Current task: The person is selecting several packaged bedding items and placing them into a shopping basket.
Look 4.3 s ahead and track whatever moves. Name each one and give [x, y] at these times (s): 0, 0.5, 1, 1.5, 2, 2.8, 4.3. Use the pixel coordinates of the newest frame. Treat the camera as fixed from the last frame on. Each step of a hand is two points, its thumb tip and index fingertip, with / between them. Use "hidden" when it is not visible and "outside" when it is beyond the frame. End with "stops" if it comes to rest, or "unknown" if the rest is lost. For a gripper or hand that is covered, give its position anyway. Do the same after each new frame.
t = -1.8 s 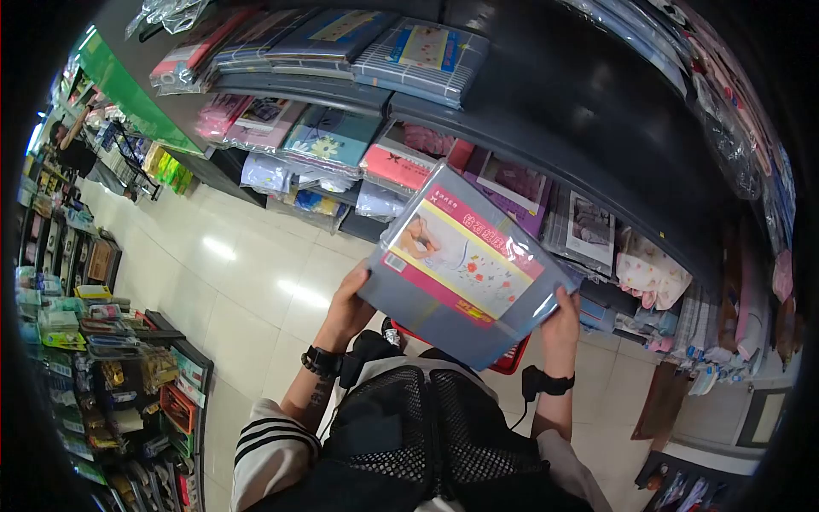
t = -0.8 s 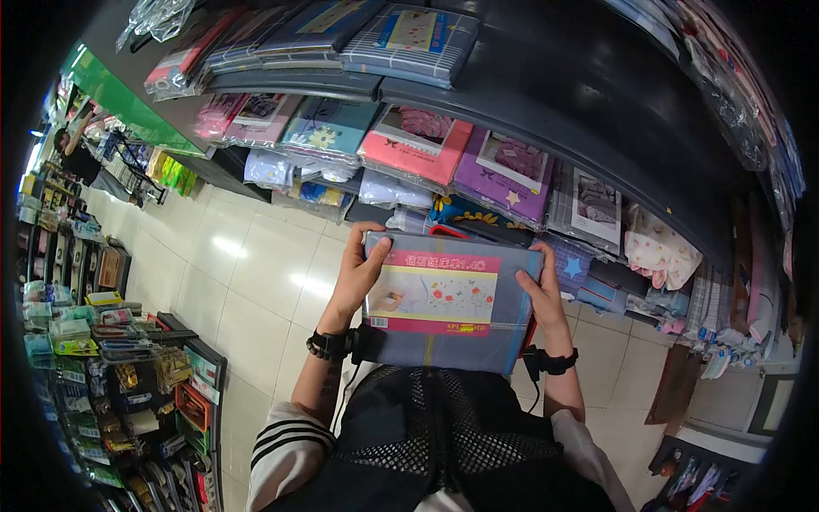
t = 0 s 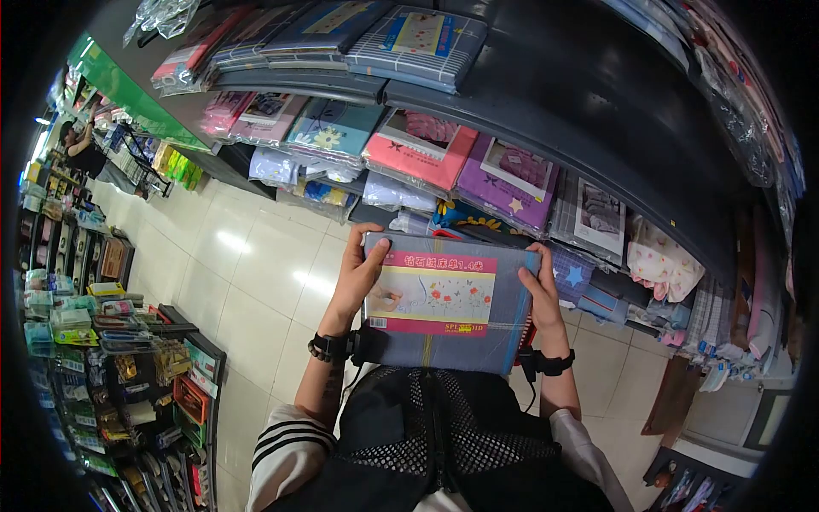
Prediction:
gray-blue bedsheet package with pink label: [448, 302] [450, 300] [449, 299] [449, 298] [449, 297] [447, 279] [488, 296]
right hand: [523, 267]/[530, 249] [526, 264]/[531, 248] [526, 263]/[530, 246] [525, 263]/[531, 245] [525, 262]/[531, 244] [518, 279]/[540, 254] [519, 323]/[525, 318]

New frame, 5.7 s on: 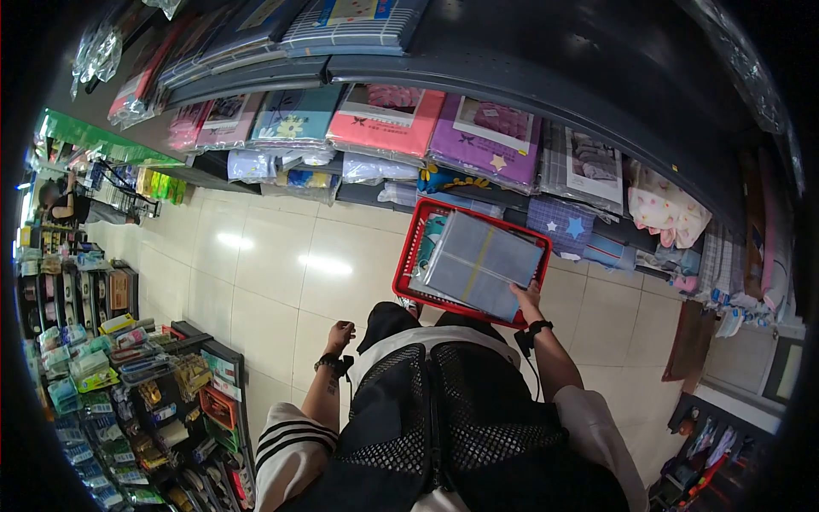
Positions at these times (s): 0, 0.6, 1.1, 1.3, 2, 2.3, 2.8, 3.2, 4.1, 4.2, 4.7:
left hand: [352, 323]/[353, 325] [354, 327]/[354, 329] [352, 333]/[352, 335] [350, 335]/[351, 337] [349, 334]/[349, 336] [350, 335]/[352, 337] [352, 337]/[352, 339] [354, 330]/[354, 332] [343, 303]/[344, 303] [340, 285]/[340, 283] [342, 85]/[342, 52]
right hand: [511, 284]/[527, 279] [512, 282]/[528, 277] [465, 325]/[465, 317] [475, 321]/[472, 314] [473, 305]/[478, 304] [469, 307]/[472, 306] [481, 291]/[483, 265] [490, 295]/[489, 256] [490, 296]/[489, 256] [489, 297]/[489, 257] [501, 292]/[516, 272]

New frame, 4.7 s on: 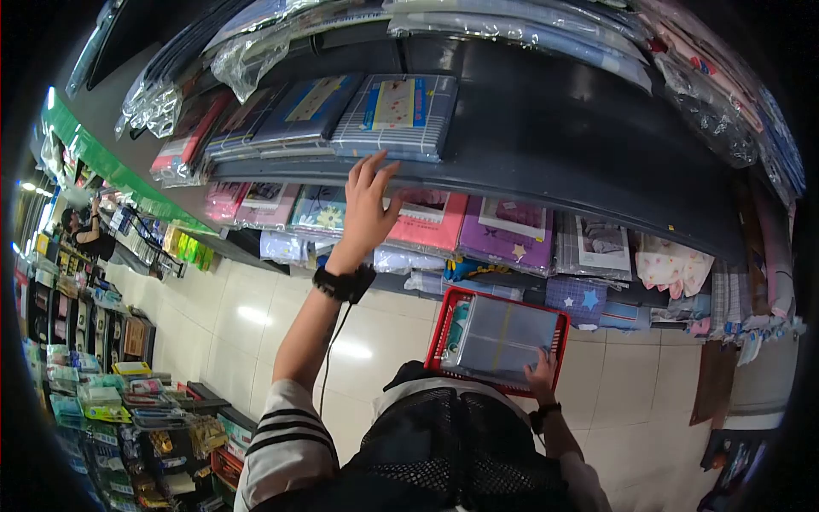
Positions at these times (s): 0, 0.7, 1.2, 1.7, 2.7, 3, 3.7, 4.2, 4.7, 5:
blue plaid bedsheet package with blue label: [395, 113] [399, 131] [484, 223] [510, 295] [515, 338] [509, 339] stops
left hand: [396, 194]/[398, 166] [412, 179]/[419, 160] [495, 299]/[512, 279] [456, 301]/[423, 266] [384, 379]/[381, 380] [367, 416]/[367, 419] [377, 395]/[376, 397] [364, 409]/[363, 410] [371, 382]/[371, 386] [376, 386]/[375, 390]
right hand: [526, 366]/[539, 347] [540, 368]/[547, 361] [512, 321]/[514, 301] [575, 332]/[578, 307] [554, 361]/[567, 337] [540, 360]/[552, 342] [536, 359]/[549, 350] [536, 360]/[549, 352] [554, 384]/[554, 391] [538, 419]/[537, 423]

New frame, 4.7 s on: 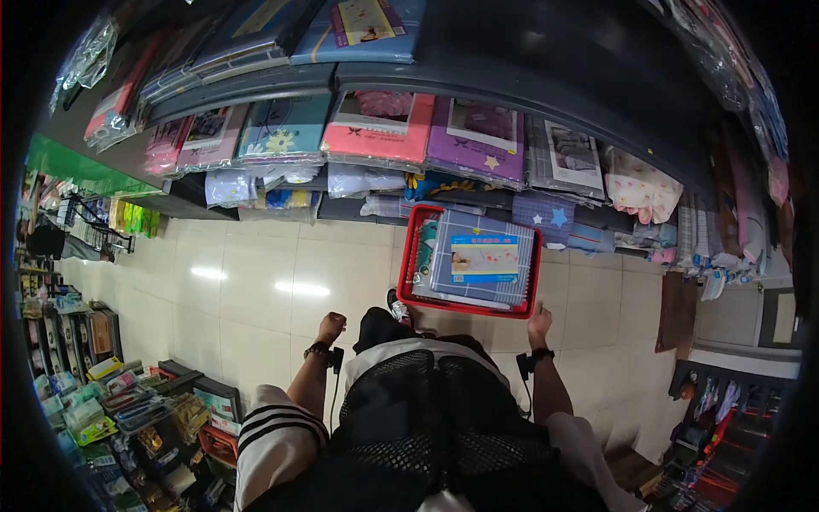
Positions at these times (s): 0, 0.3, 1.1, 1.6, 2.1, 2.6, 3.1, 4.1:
left hand: [343, 318]/[343, 322] [349, 322]/[348, 327] [328, 309]/[326, 311] [308, 308]/[308, 310] [319, 278]/[318, 281] [323, 285]/[322, 286] [323, 279]/[322, 280] [320, 287]/[320, 287]
right hand: [536, 302]/[536, 310] [521, 340]/[520, 344] [479, 369]/[483, 370] [464, 320]/[468, 318] [457, 327]/[473, 312] stops

